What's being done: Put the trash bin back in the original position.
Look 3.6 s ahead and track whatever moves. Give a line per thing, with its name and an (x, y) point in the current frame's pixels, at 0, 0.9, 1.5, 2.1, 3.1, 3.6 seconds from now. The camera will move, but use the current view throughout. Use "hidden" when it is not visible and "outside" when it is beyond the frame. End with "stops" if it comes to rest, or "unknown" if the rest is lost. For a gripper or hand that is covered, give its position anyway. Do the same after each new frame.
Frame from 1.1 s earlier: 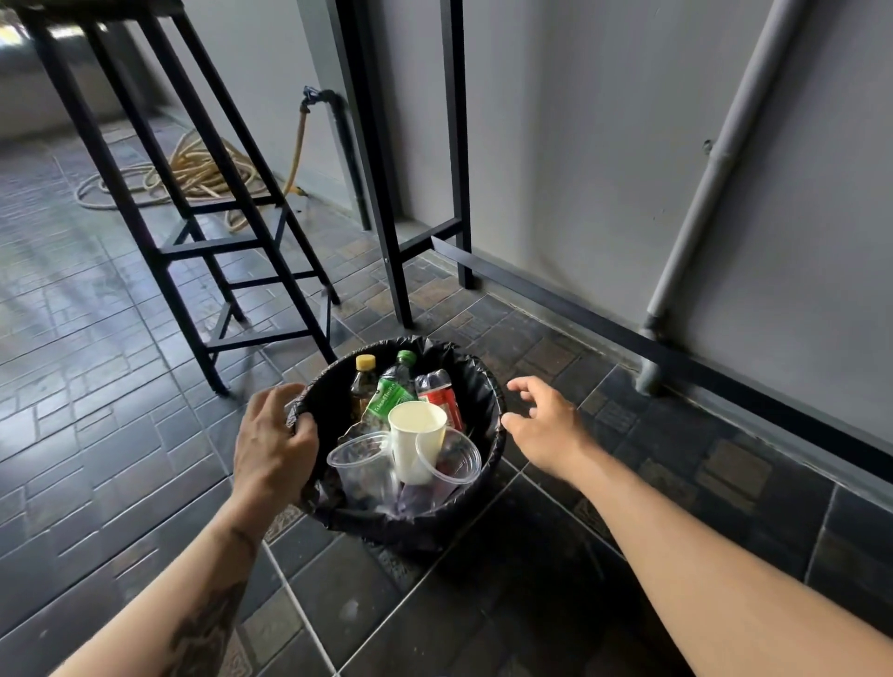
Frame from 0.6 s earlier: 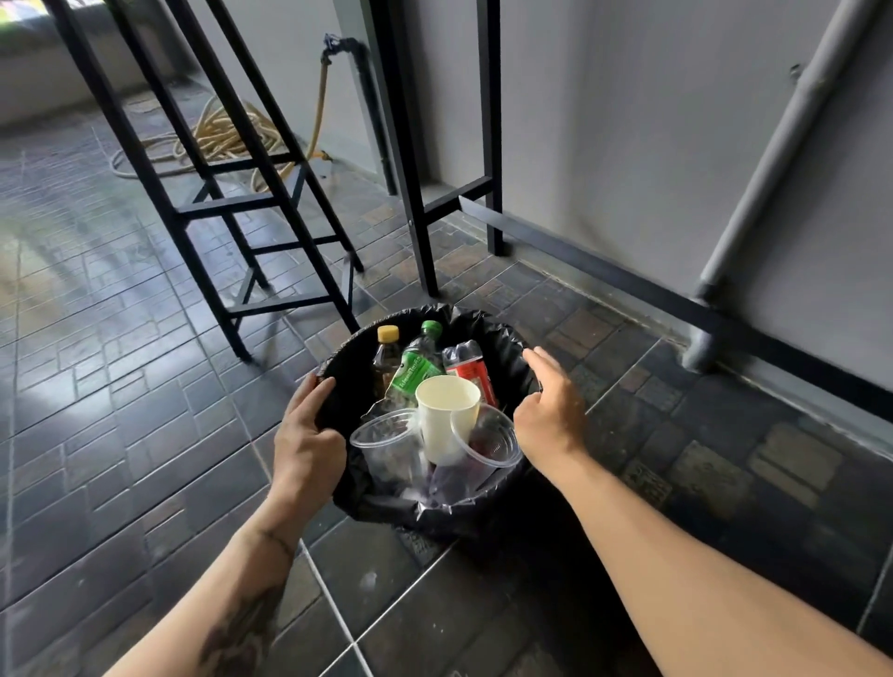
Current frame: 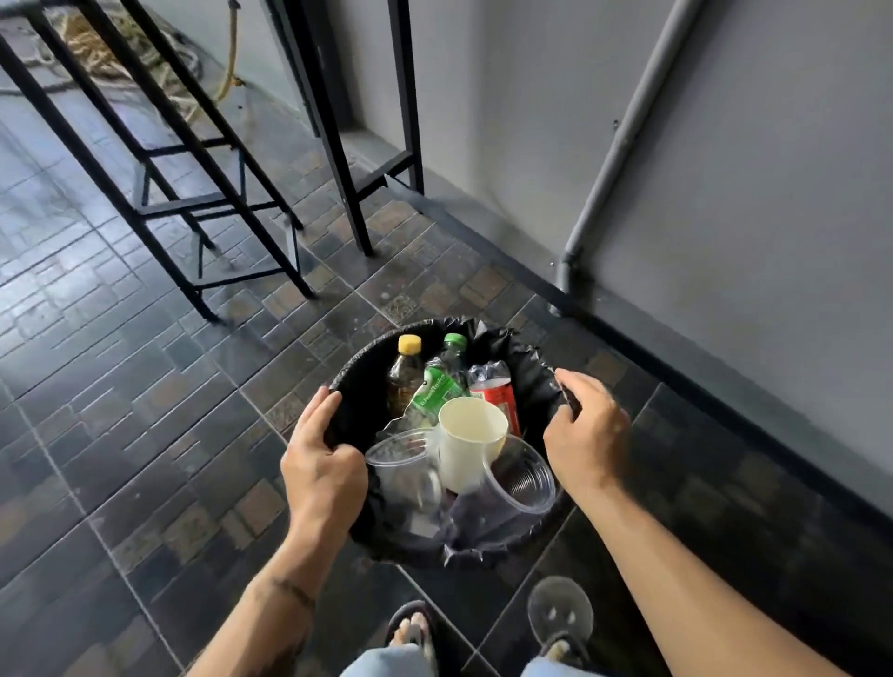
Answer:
black-lined trash bin with bottles and cups: (446, 441) hidden hidden hidden outside outside

